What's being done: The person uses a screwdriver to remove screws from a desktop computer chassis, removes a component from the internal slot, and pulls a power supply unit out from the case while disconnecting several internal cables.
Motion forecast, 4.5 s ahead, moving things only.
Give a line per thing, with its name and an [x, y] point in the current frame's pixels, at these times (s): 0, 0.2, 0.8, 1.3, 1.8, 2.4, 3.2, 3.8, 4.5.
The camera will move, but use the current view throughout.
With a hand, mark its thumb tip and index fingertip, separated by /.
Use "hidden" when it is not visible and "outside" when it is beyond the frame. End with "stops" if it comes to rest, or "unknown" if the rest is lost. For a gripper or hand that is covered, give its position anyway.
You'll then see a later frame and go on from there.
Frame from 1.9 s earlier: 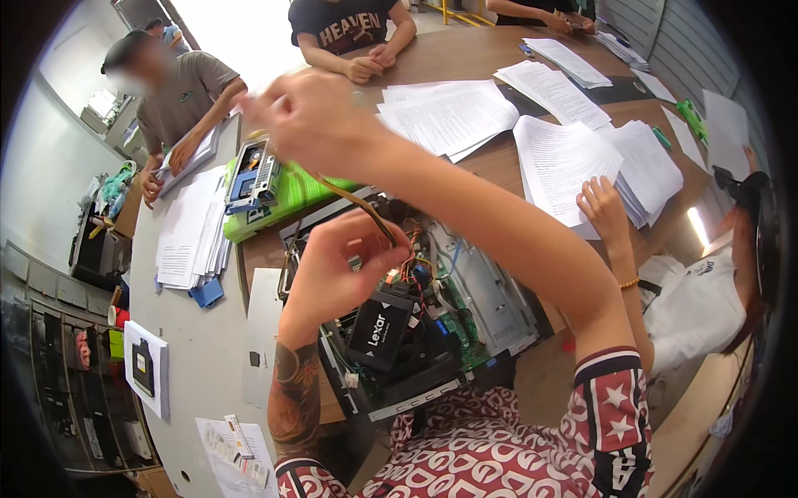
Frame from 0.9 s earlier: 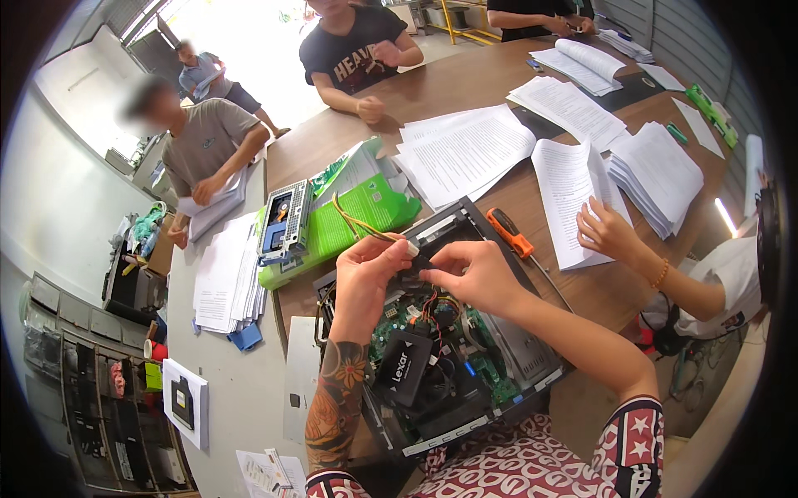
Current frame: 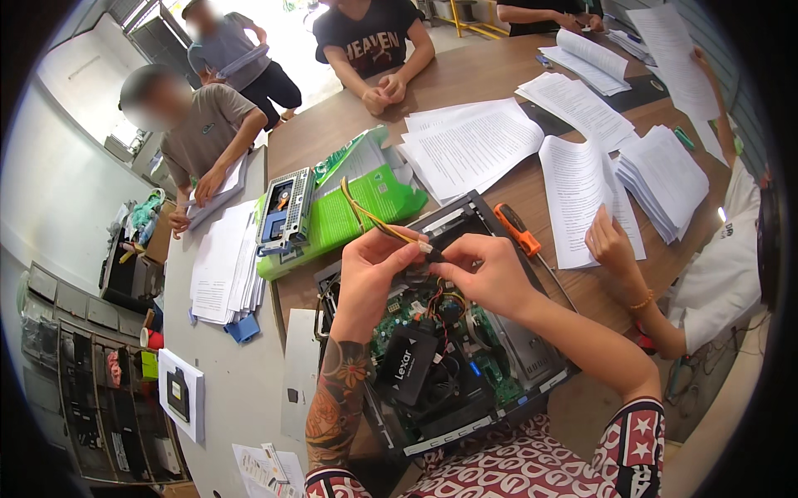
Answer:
yellow and black power cable with white connector: [355, 205] [356, 205] [329, 202] [337, 207] [330, 209] [327, 209] [322, 226] [375, 198] [383, 210]
left hand: [413, 246]/[415, 235] [408, 243]/[410, 232] [348, 238]/[349, 216] [354, 238]/[356, 216] [371, 232]/[369, 219] [357, 225]/[359, 213] [348, 283]/[347, 251] [362, 283]/[354, 259] [359, 254]/[357, 248]
right hand: [436, 269]/[445, 265] [439, 269]/[450, 264] [461, 266]/[471, 261] [460, 262]/[464, 241] [454, 296]/[459, 286] [461, 289]/[462, 284] [414, 267]/[416, 260] [388, 290]/[379, 280] [398, 303]/[405, 293]

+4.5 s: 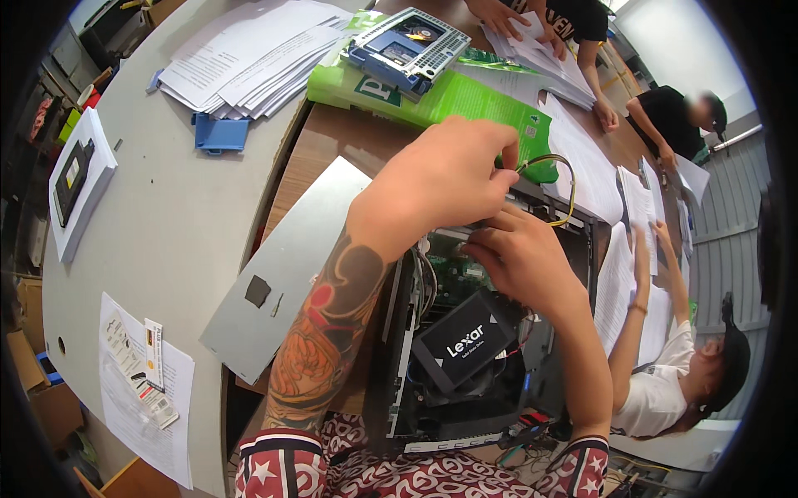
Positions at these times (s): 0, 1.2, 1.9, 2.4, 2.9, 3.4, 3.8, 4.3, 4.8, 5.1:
yellow and black power cable with white connector: [567, 167] [563, 162] [576, 169] [575, 166] [571, 165] [572, 166] [570, 167] [573, 168] [572, 156] [571, 140]
right hand: [471, 252]/[482, 247] [471, 255]/[482, 251] [474, 262]/[482, 261] [480, 244]/[486, 243] [475, 253]/[484, 252] [471, 255]/[479, 252] [470, 255]/[478, 251] [478, 259]/[485, 253] [479, 252]/[495, 250] [488, 251]/[498, 249]

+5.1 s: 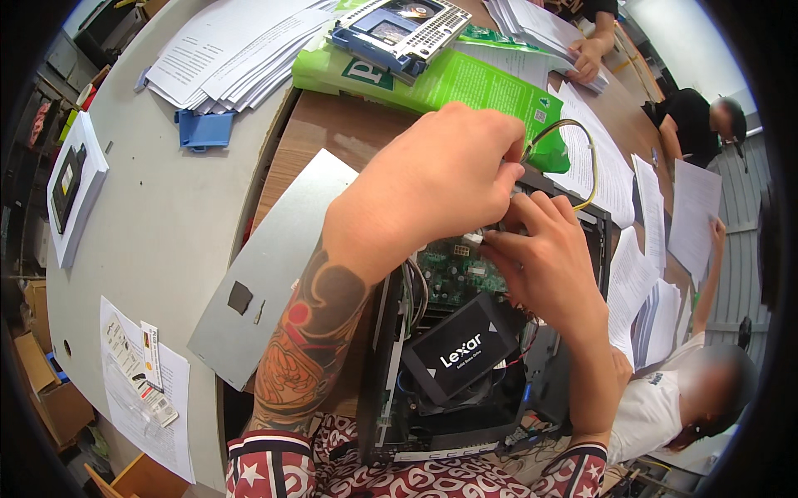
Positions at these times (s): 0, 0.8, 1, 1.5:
right hand: [491, 251]/[502, 248] [489, 246]/[494, 239] [485, 246]/[490, 234] [484, 256]/[482, 243]

